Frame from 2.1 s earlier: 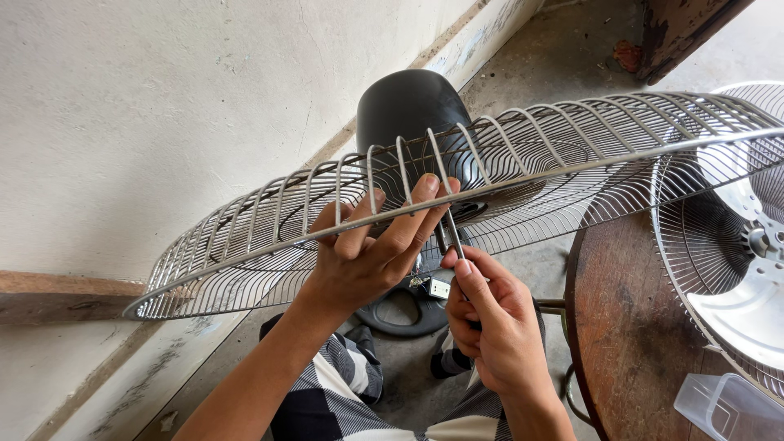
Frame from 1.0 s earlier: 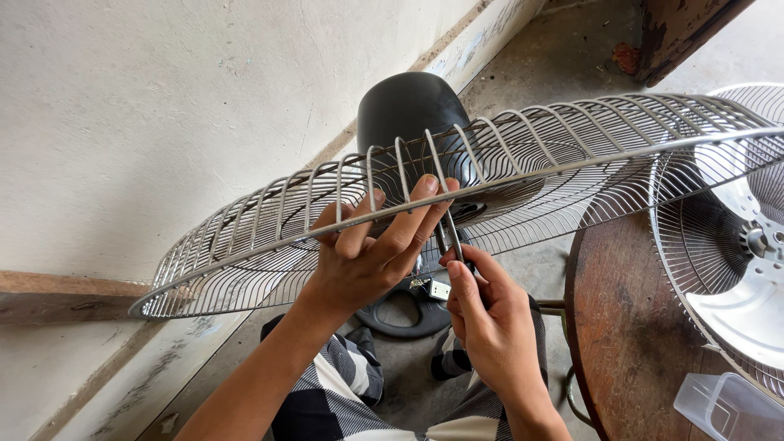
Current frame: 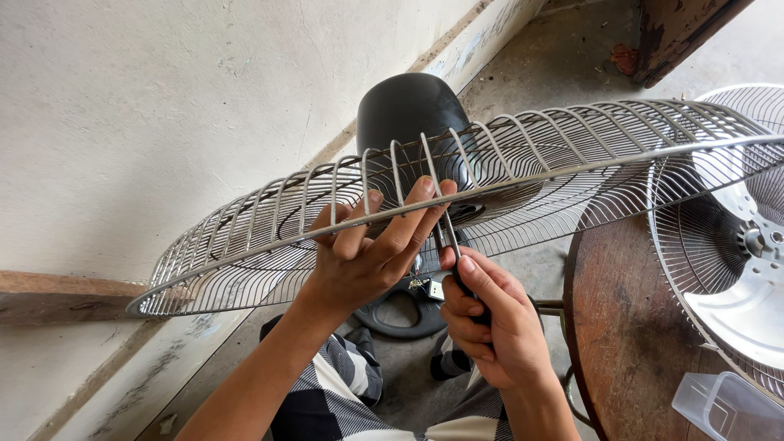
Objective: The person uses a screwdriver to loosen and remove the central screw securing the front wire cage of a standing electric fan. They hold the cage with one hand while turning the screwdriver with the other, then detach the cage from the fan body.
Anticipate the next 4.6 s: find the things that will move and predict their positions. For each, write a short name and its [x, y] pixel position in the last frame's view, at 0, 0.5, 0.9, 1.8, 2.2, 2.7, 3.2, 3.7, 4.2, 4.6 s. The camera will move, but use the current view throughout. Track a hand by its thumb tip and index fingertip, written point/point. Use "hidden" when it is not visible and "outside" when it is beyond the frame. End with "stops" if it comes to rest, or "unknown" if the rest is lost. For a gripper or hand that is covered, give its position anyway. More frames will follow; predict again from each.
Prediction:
right hand: [471, 260]/[443, 265] [467, 263]/[442, 264] [464, 263]/[441, 265] [455, 266]/[437, 267] [450, 268]/[437, 262] [472, 261]/[430, 257] [476, 255]/[455, 267] [474, 257]/[449, 268] [470, 260]/[445, 267] [466, 262]/[443, 266]

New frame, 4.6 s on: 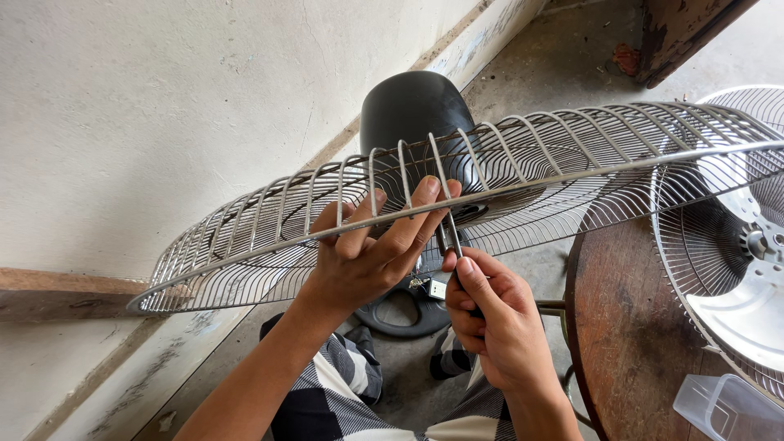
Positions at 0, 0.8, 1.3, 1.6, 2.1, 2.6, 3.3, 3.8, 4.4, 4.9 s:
right hand: [468, 262]/[444, 266] [460, 265]/[441, 266] [453, 269]/[443, 262] [453, 268]/[452, 257] [455, 270]/[458, 257] [455, 266]/[463, 245] [472, 265]/[437, 246] [463, 271]/[442, 255] [456, 274]/[452, 249] [457, 276]/[460, 244]

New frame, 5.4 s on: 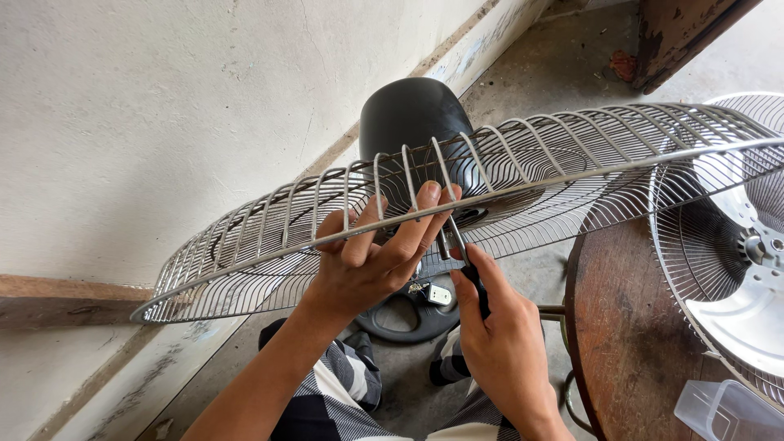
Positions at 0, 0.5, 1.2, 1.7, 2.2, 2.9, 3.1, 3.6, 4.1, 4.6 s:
right hand: [460, 280]/[466, 245] [458, 280]/[466, 244] [460, 274]/[469, 240] [461, 275]/[470, 239] [460, 272]/[470, 235] [481, 267]/[449, 252] [478, 269]/[452, 253] [467, 272]/[450, 250] [461, 274]/[458, 245] [457, 277]/[465, 244]

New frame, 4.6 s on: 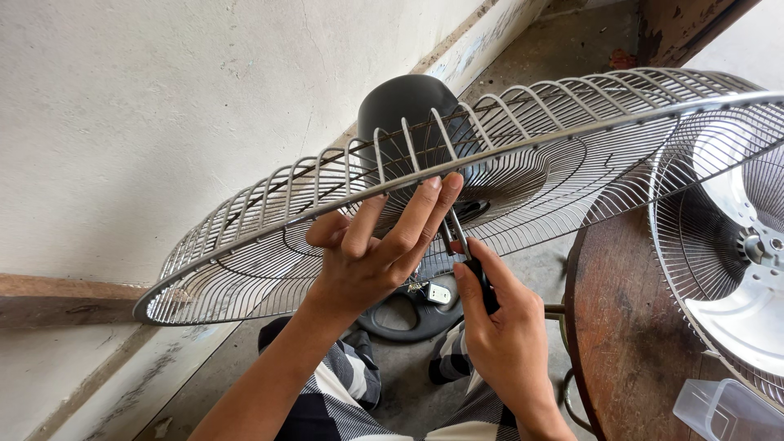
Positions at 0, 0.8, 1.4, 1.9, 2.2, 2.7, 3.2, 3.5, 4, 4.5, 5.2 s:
right hand: [457, 274]/[464, 240] [458, 272]/[467, 240] [461, 275]/[473, 239] [483, 264]/[455, 246] [491, 255]/[457, 263] [480, 260]/[451, 265] [475, 263]/[450, 265] [473, 263]/[450, 265] [469, 266]/[448, 265] [464, 270]/[448, 264] [460, 268]/[447, 261]

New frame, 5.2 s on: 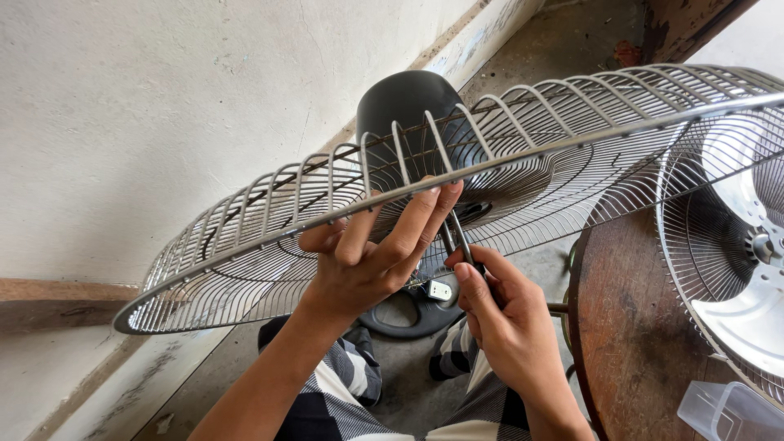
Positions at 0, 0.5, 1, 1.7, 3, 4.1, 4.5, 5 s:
silver wire fan cage: [439, 202] [438, 205] [438, 205] [438, 205] [441, 221] [437, 213] stops
left hand: [420, 208]/[455, 193] [420, 208]/[456, 193] [429, 218]/[448, 196] [428, 215]/[450, 197] [432, 224]/[448, 208] [438, 210]/[435, 199] stops
right hand: [462, 269]/[449, 261] [495, 273]/[454, 262] [493, 280]/[456, 259] [487, 284]/[456, 258] [481, 287]/[459, 257] [474, 286]/[460, 252] [471, 284]/[465, 253] [470, 283]/[466, 254]

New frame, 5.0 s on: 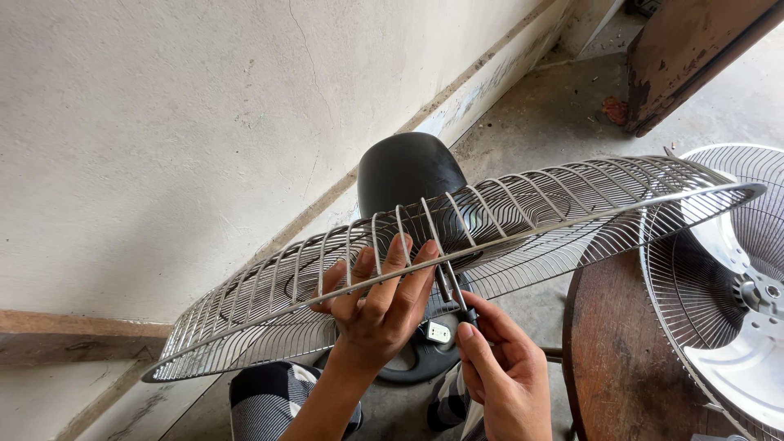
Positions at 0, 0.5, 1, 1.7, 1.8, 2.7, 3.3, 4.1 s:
right hand: [466, 327]/[462, 298] [465, 327]/[463, 296] [461, 331]/[467, 296] [458, 330]/[467, 293] [465, 325]/[463, 292] [478, 314]/[442, 317] [477, 320]/[449, 309] [467, 327]/[448, 306]

